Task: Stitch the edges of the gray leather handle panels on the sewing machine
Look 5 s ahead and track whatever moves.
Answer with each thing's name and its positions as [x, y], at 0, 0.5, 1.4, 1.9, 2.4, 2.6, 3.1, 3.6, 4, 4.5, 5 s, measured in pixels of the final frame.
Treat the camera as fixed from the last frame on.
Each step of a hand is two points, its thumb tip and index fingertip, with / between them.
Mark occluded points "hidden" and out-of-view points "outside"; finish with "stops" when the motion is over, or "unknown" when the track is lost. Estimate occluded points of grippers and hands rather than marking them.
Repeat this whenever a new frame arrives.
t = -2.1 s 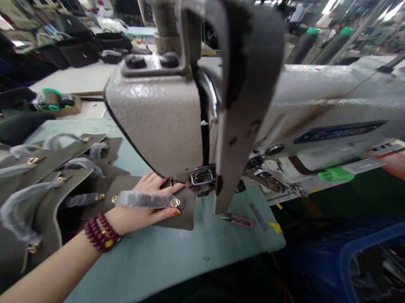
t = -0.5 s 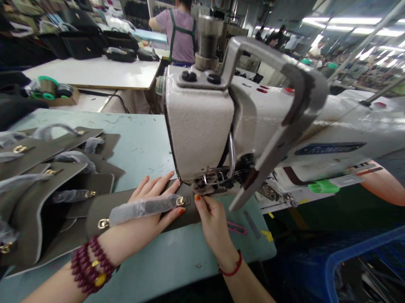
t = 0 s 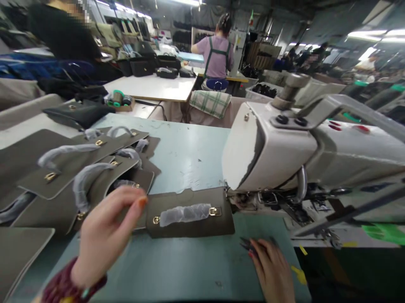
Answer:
gray leather panel with wrapped handle: [189, 214] [188, 212] [181, 208] [181, 208] [181, 208] [181, 207] [180, 207] [177, 210] [185, 210] [191, 215] [187, 218]
pink thread snips: [249, 247] [253, 251] [194, 193] [192, 193] [193, 193] [193, 193] [189, 189] [192, 189] [207, 213] [221, 232] [261, 250]
left hand: [143, 205]/[146, 208] [192, 198]/[192, 193] [178, 195]/[184, 194] [178, 194]/[184, 193] [178, 193]/[184, 193] [177, 191]/[181, 193] [177, 189]/[181, 193] [165, 177]/[166, 186] [179, 203]/[181, 200] [169, 215]/[179, 211] [190, 278]/[199, 252]
right hand: [252, 253]/[251, 242] [250, 253]/[250, 239] [201, 200]/[200, 193] [200, 200]/[199, 193] [200, 199]/[198, 194] [200, 199]/[198, 194] [196, 196]/[195, 191] [197, 195]/[196, 192] [208, 216]/[208, 205] [219, 230]/[218, 220] [257, 249]/[256, 239]

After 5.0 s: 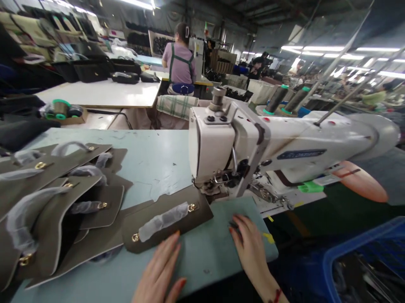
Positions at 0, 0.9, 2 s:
gray leather panel with wrapped handle: [167, 219] [157, 217] [154, 217]
pink thread snips: [235, 226] [246, 230] [246, 230]
left hand: [178, 273]/[182, 246] [192, 210]/[188, 200] [190, 209]/[181, 208]
right hand: [233, 227]/[232, 219] [204, 205]/[192, 220] [203, 210]/[195, 221]

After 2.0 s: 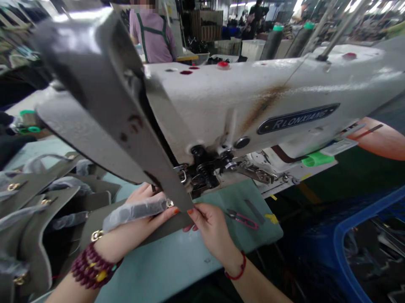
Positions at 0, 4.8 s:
gray leather panel with wrapped handle: [139, 221] [161, 251]
left hand: [175, 207]/[167, 207] [180, 191]/[177, 179]
right hand: [188, 206]/[183, 218] [178, 200]/[180, 217]

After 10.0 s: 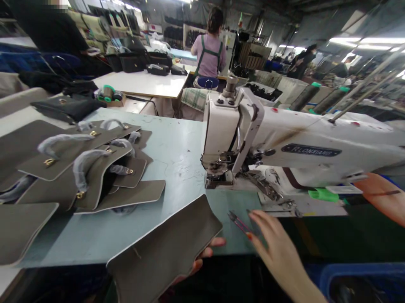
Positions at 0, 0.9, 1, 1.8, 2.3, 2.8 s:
gray leather panel with wrapped handle: [165, 251] [176, 230] [175, 229] [172, 224] [171, 220] [171, 219]
pink thread snips: [240, 225] [215, 208] [217, 210] [236, 237] [181, 257] [177, 252]
left hand: [189, 226]/[207, 230] [184, 251]/[193, 254] [174, 263]/[180, 260] [155, 277]/[166, 276] [160, 265]/[169, 269] [162, 269]/[171, 273]
right hand: [262, 224]/[259, 209] [207, 208]/[210, 209] [209, 209]/[213, 210] [226, 235]/[232, 224] [183, 261]/[188, 252] [177, 256]/[185, 259]

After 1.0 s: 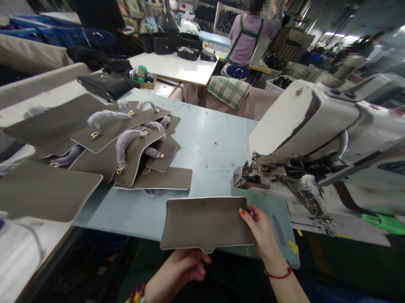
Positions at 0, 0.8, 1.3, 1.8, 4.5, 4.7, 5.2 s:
gray leather panel with wrapped handle: [206, 223] [203, 217] [203, 213] [202, 212] hidden hidden hidden
pink thread snips: [252, 214] [279, 251] [218, 256] [213, 249] [268, 237] stops
gray leather panel with wrapped handle: [158, 179] [158, 179] [158, 179] [158, 179] [158, 179] [158, 179] [191, 215]
left hand: [203, 256]/[207, 253] [188, 266]/[198, 268] [193, 256]/[202, 262] [195, 260]/[203, 266] [177, 240]/[180, 224] [171, 244]/[175, 248] [172, 256]/[174, 228]
right hand: [241, 210]/[241, 210] [264, 244]/[268, 232] [221, 261]/[221, 251] [216, 254]/[217, 257] [213, 202]/[206, 191] [193, 192]/[189, 175] [230, 221]/[221, 222]

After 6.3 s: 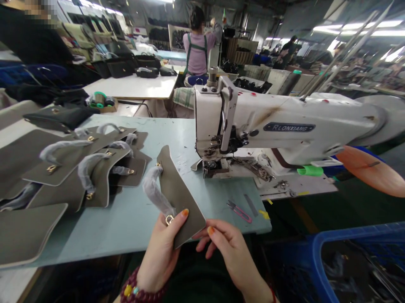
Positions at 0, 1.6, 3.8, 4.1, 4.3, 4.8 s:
gray leather panel with wrapped handle: [178, 198] [169, 242] [176, 263] [161, 259] [165, 261] [172, 263]
left hand: [187, 209]/[184, 207] [138, 239]/[140, 234] unknown
right hand: [208, 227]/[196, 225] [213, 198]/[209, 208] [238, 263]/[219, 250] [191, 241]/[185, 243] [192, 240]/[185, 239] [195, 239]/[187, 238]

